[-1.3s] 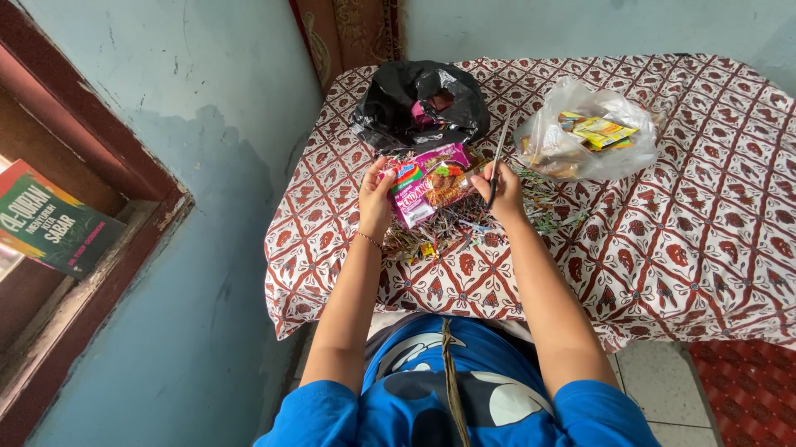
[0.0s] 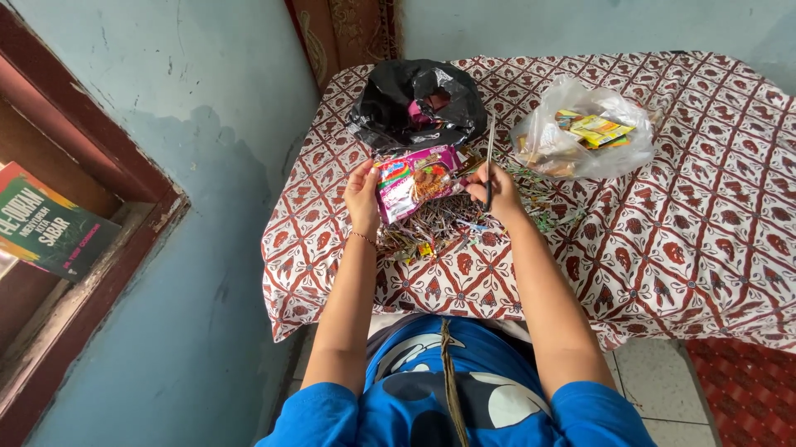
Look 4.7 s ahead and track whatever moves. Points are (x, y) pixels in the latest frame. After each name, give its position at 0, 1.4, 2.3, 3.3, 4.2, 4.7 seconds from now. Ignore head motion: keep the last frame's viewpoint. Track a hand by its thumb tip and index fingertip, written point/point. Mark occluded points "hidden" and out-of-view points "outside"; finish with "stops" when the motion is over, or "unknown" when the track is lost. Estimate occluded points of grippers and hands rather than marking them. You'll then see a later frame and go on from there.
pink instant noodle wrapper: (419, 181) (432, 167) (409, 149) (431, 164) (416, 163) (413, 163)
black-handled scissors: (489, 168) (484, 167) (486, 164) (492, 173) (478, 174) (472, 175)
left hand: (375, 168)/(370, 160) (398, 186)/(396, 163) (382, 176)/(368, 150) (411, 193)/(408, 179) (387, 170)/(383, 161) (425, 187)/(420, 173)
right hand: (467, 191)/(480, 185) (463, 186)/(478, 179) (457, 186)/(477, 182) (463, 174)/(485, 168) (451, 185)/(459, 178) (444, 190)/(452, 183)

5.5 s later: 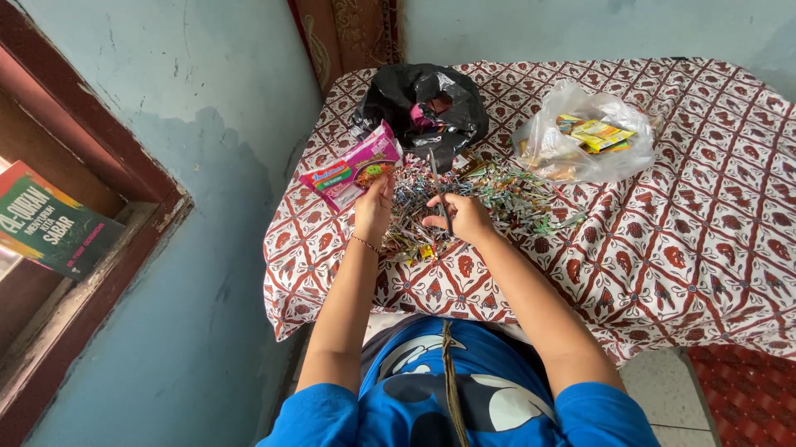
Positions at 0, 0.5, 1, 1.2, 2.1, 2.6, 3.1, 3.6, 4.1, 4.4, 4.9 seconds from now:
pink instant noodle wrapper: (354, 169) (363, 175) (365, 175) (365, 177) (374, 178) (382, 184) (367, 179) (360, 181) (369, 168) (371, 166) (374, 174)
black-handled scissors: (442, 196) (430, 206) (426, 205) (426, 205) (426, 208) (428, 211) (429, 208) (425, 213) (424, 206) stops
left hand: (384, 176)/(385, 172) (379, 175)/(378, 168) (392, 177)/(391, 171) (391, 178)/(391, 171) (397, 179)/(399, 174) (403, 187)/(404, 181) (398, 180)/(402, 183) (389, 181)/(396, 186) (395, 183)/(398, 193) (397, 183)/(399, 194) (408, 198)/(417, 188)
right hand: (424, 221)/(431, 206) (423, 229)/(429, 203) (424, 228)/(427, 211) (425, 227)/(429, 215) (412, 223)/(420, 217) (411, 225)/(418, 219) (414, 224)/(422, 218) (413, 232)/(420, 223) (418, 230)/(421, 216) stops

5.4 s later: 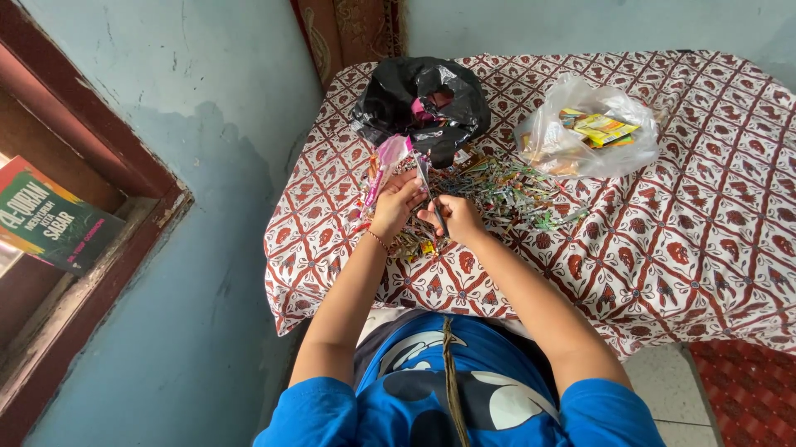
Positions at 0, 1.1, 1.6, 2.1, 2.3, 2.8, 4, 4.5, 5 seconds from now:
pink instant noodle wrapper: (387, 163) (390, 178) (376, 173) stops
black-handled scissors: (429, 195) (477, 175) (451, 185) (443, 200) stops
small silvery wrapper strip: hidden (438, 191) (416, 178) (420, 182) stops
left hand: (420, 179)/(420, 171) (430, 193)/(429, 183) (411, 180)/(410, 174) (414, 180)/(412, 180) (416, 181)/(413, 182) (410, 179)/(409, 180) (419, 183)/(416, 182) (412, 180)/(411, 178) (419, 183)/(416, 181)
right hand: (422, 217)/(426, 213) (453, 191)/(460, 180) (434, 210)/(450, 191) (438, 225)/(445, 200) (434, 222)/(441, 208) (434, 219)/(442, 210) (437, 230)/(445, 214) (441, 227)/(446, 210) (439, 229)/(447, 216)

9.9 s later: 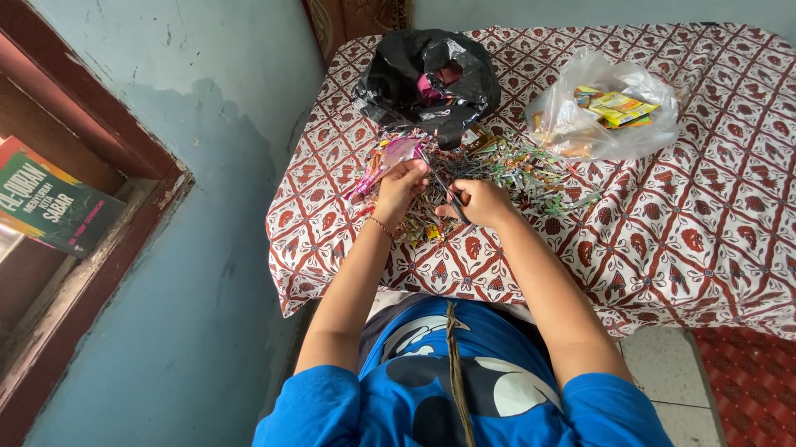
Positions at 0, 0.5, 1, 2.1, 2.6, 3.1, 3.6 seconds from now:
pink instant noodle wrapper: (389, 158) (384, 156) (382, 155) (418, 148) (439, 179) (447, 207) (438, 173)
black-handled scissors: (445, 189) (446, 187) (449, 191) (493, 153) (515, 138) (499, 148) (496, 148)
left hand: (424, 165)/(423, 163) (423, 165)/(414, 159) (425, 164)/(410, 159) (445, 182)/(452, 197) (420, 179)/(425, 169) (432, 183)/(436, 168) (415, 161)/(409, 144)
right hand: (442, 214)/(457, 204) (441, 213)/(459, 205) (439, 212)/(450, 207) (462, 165)/(476, 159) (487, 157)/(491, 148) (481, 155)/(475, 155) (469, 172)/(477, 158)

